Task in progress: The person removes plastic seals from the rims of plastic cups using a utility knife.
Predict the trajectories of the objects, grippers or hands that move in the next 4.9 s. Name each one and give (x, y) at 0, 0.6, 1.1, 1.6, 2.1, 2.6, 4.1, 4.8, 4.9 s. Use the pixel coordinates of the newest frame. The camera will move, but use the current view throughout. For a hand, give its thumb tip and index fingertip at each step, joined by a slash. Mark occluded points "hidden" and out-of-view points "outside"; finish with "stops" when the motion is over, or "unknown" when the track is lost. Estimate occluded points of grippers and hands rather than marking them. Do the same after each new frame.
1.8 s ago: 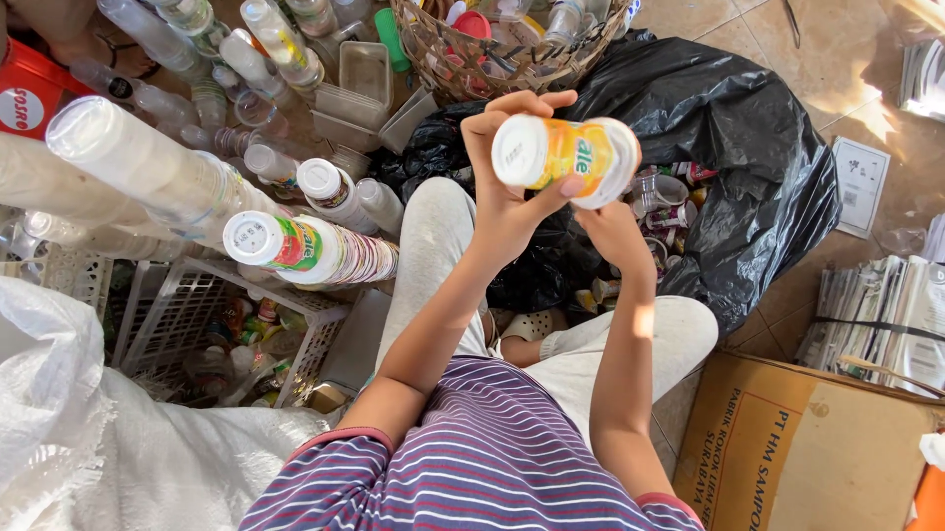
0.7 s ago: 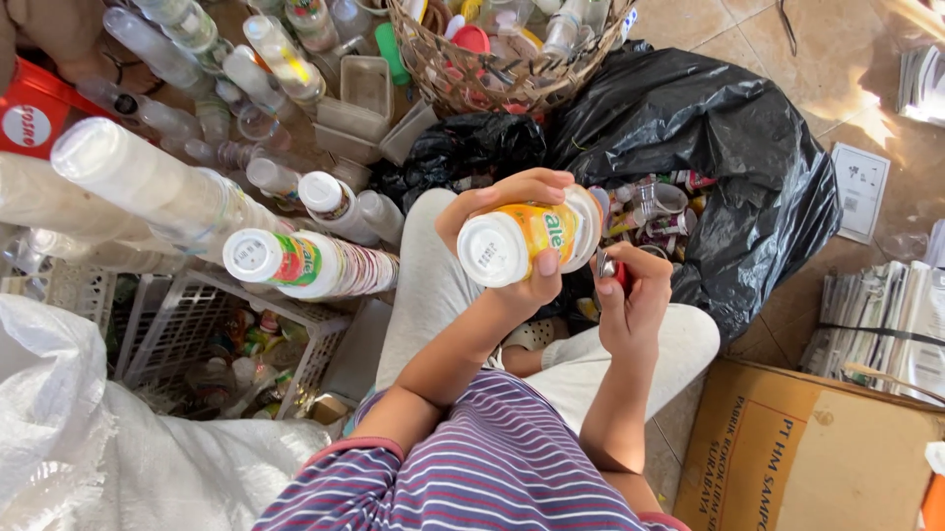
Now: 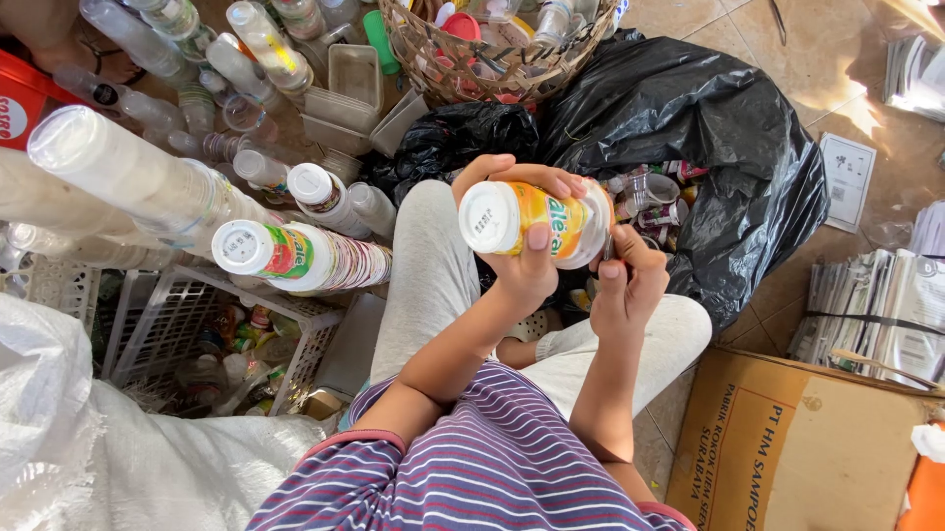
yellow-orange Ale-ale plastic cup: (537, 221) (537, 219) (538, 217) (530, 190) (525, 207) (529, 214) (576, 245) (541, 228) (538, 226)
red utility knife: (608, 254) hidden hidden hidden hidden (604, 246) hidden (601, 275) (598, 280)
left hand: (545, 234)/(502, 159) (533, 230)/(497, 157) (530, 216)/(510, 158) (512, 170)/(500, 135) (509, 201)/(494, 150) (523, 228)/(508, 168) (561, 287)/(540, 198) (492, 259)/(458, 174) (486, 250)/(457, 168)
right hand: (611, 263)/(610, 228) (607, 253)/(614, 222) (612, 262)/(600, 226) (605, 241)/(607, 212) (597, 253)/(604, 222) (607, 254)/(607, 223) (621, 261)/(607, 240) (597, 288)/(609, 257) (591, 291)/(600, 263)

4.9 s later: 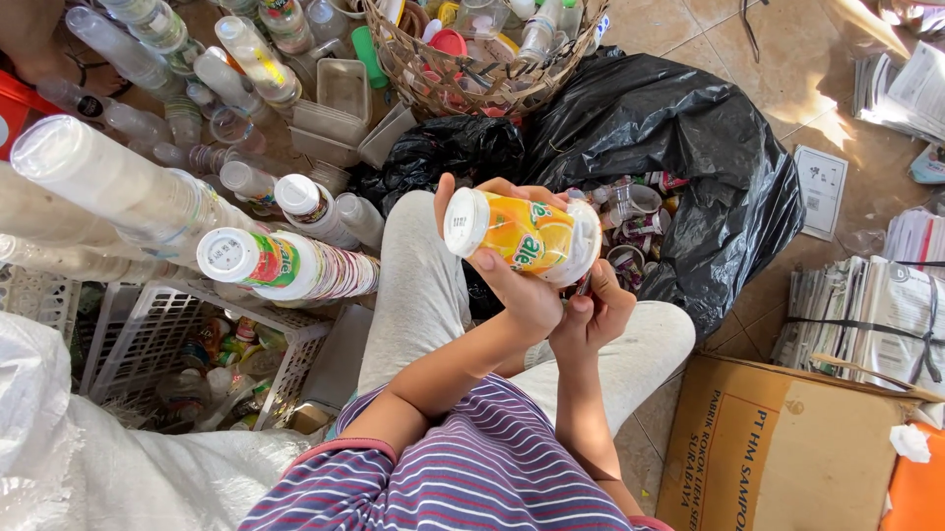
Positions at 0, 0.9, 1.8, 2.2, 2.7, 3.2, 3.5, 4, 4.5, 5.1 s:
yellow-orange Ale-ale plastic cup: (524, 235) (531, 234) (532, 239) (517, 236) (527, 236) (467, 200) (458, 203) (469, 196) (491, 198) (509, 197)
red utility knife: (585, 286) hidden hidden (614, 262) (618, 258) (597, 241) (569, 245) (572, 255) (588, 260) (589, 273)
left hand: (473, 259)/(443, 178) (561, 218)/(465, 178) (567, 233)/(483, 183) (546, 225)/(470, 176) (561, 232)/(507, 169) (499, 192)/(424, 148) (485, 190)/(406, 156) (490, 183)/(417, 149) (511, 181)/(443, 148) (514, 181)/(464, 151)
right hand: (578, 298)/(587, 270) (600, 274)/(610, 247) (617, 259)/(601, 246) (665, 245)/(611, 218) (593, 228)/(590, 234) (570, 209)/(565, 203) (533, 230)/(531, 220) (531, 243)/(532, 243) (549, 232)/(550, 228) (548, 249)/(555, 240)

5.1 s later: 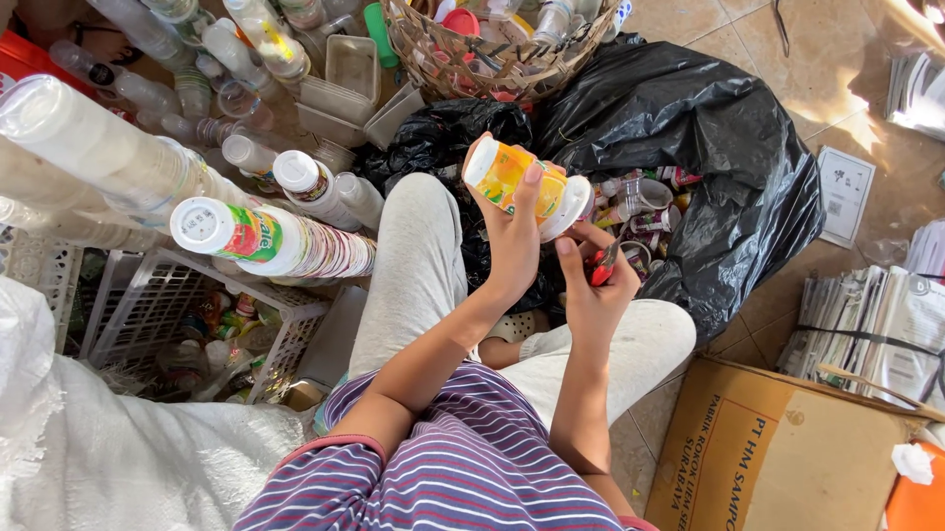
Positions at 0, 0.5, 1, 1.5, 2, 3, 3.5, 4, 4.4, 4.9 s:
yellow-orange Ale-ale plastic cup: (527, 186) (528, 191) (566, 184) (538, 178) (557, 187) (531, 153) (534, 159) (553, 173) (534, 184) (550, 183)
red utility knife: (602, 268) (611, 267) (637, 269) (628, 268) (642, 254) (634, 233) (651, 225) (652, 236) (654, 236) (634, 234)
left hand: (533, 169)/(484, 136) (559, 182)/(478, 131) (563, 160)/(561, 142) (559, 170)/(477, 132) (601, 184)/(496, 164) (531, 131)/(486, 95) (514, 133)/(547, 130) (540, 147)/(571, 146) (516, 152)/(555, 135) (540, 152)/(550, 135)
right hand: (562, 242)/(570, 233) (581, 232)/(577, 229) (621, 230)/(618, 226) (591, 224)/(595, 221) (609, 211)/(604, 216) (599, 198)/(600, 205) (605, 186)/(609, 190) (604, 185)/(618, 188) (634, 200)/(628, 208) (592, 232)/(626, 220)

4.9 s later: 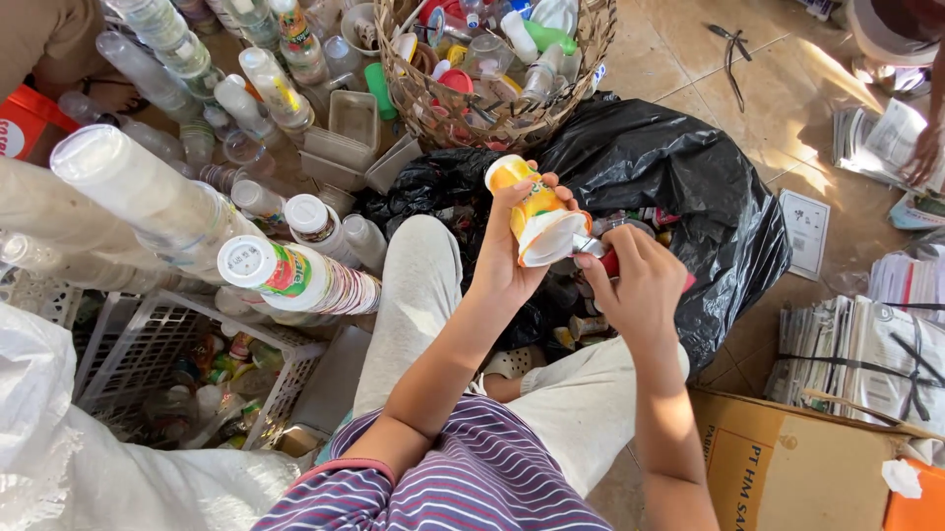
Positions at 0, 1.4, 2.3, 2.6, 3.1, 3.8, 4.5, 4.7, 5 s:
yellow-orange Ale-ale plastic cup: (534, 211) (539, 224) (550, 235) (548, 240) (548, 239) (532, 232) (536, 252) (534, 249) (530, 247)
red utility knife: (613, 257) (691, 232) (605, 274) (610, 274) (605, 273) (606, 255) (650, 254) (599, 280) (640, 270)
left hand: (525, 183)/(533, 168) (539, 191)/(542, 195) (533, 209)/(545, 190) (546, 211)/(555, 202) (546, 208)/(552, 203) (547, 202)/(525, 203) (539, 219)/(535, 227) (539, 213)/(534, 218) (548, 221)/(522, 218)
right hand: (575, 256)/(605, 245) (664, 248)/(682, 228) (579, 265)/(607, 207) (584, 261)/(614, 203) (584, 268)/(611, 216) (573, 249)/(596, 200) (642, 237)/(631, 243) (565, 277)/(585, 269) (567, 271)/(600, 256)

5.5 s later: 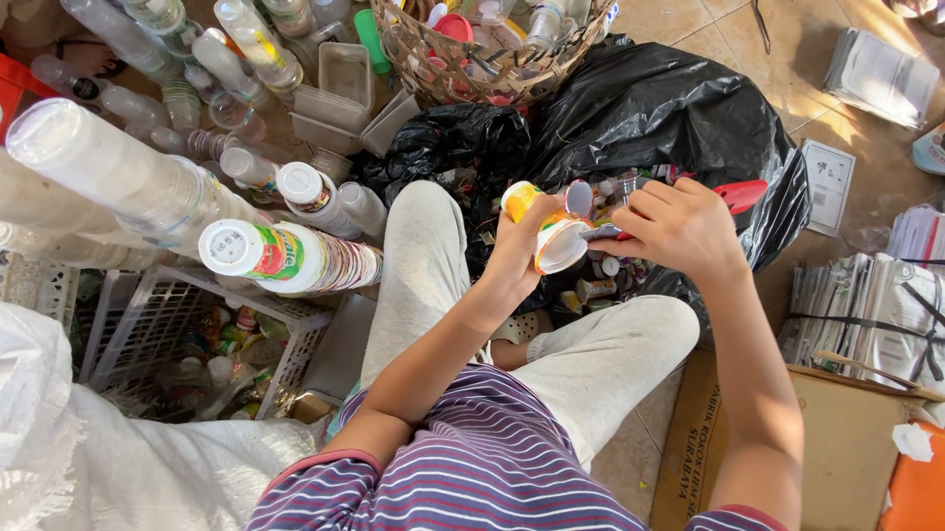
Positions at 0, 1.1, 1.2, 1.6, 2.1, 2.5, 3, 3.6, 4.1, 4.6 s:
yellow-orange Ale-ale plastic cup: (546, 227) (212, 220) (225, 189) (294, 201) (314, 221) (311, 212) (281, 209) (298, 216) stops
red utility knife: (679, 211) (403, 208) (354, 197) (341, 196) (343, 201) (339, 194) (353, 184) (659, 213) (716, 288) (645, 277)
left hand: (565, 197)/(538, 199) (245, 214)/(60, 202) (250, 190)/(111, 162) (289, 204)/(226, 155) (310, 207)/(269, 182) (304, 204)/(256, 176) (286, 217)/(193, 159) (486, 270)/(452, 255) (584, 269)/(581, 260) (548, 278)/(543, 274)
right hand: (589, 230)/(633, 219) (356, 240)/(335, 176) (304, 245)/(273, 152) (305, 244)/(283, 172) (307, 232)/(309, 205) (305, 210)/(314, 205) (323, 188)/(305, 176) (643, 176)/(655, 168) (739, 259)/(741, 251) (649, 242)/(649, 246)

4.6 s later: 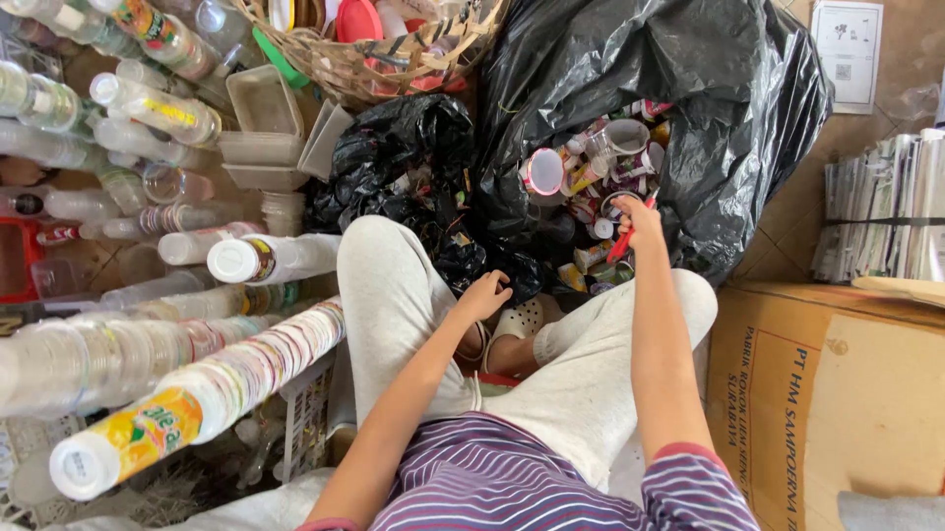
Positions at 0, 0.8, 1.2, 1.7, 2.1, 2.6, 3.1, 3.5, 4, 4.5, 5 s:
red utility knife: (628, 236) (611, 214) (476, 325) (481, 330) (485, 335) (476, 379) (425, 382) (395, 398) (365, 434) (387, 419) (381, 434)
green-yellow Teh Gelas plastic cup: hidden (573, 157) (469, 264) (465, 339) (407, 340) (379, 357) (345, 337) (312, 356) (246, 396) (256, 402) (197, 458)
left hand: (510, 289)/(506, 281) (520, 282)/(506, 254) (477, 323)/(443, 267) (447, 429)/(422, 349) (433, 344)/(385, 312) (312, 421)/(305, 305) (291, 290)/(278, 284) (250, 308)/(219, 291) (174, 352)/(102, 357) (203, 428)/(48, 353) (300, 500)/(146, 424)
right hand: (621, 195)/(625, 197) (603, 149)/(603, 169) (488, 240)/(480, 242) (476, 269)/(469, 249) (502, 275)/(493, 245) (418, 380)/(446, 306) (365, 378)/(421, 330) (333, 395)/(380, 338) (292, 424)/(316, 370) (324, 407)/(339, 347) (409, 451)/(421, 297)

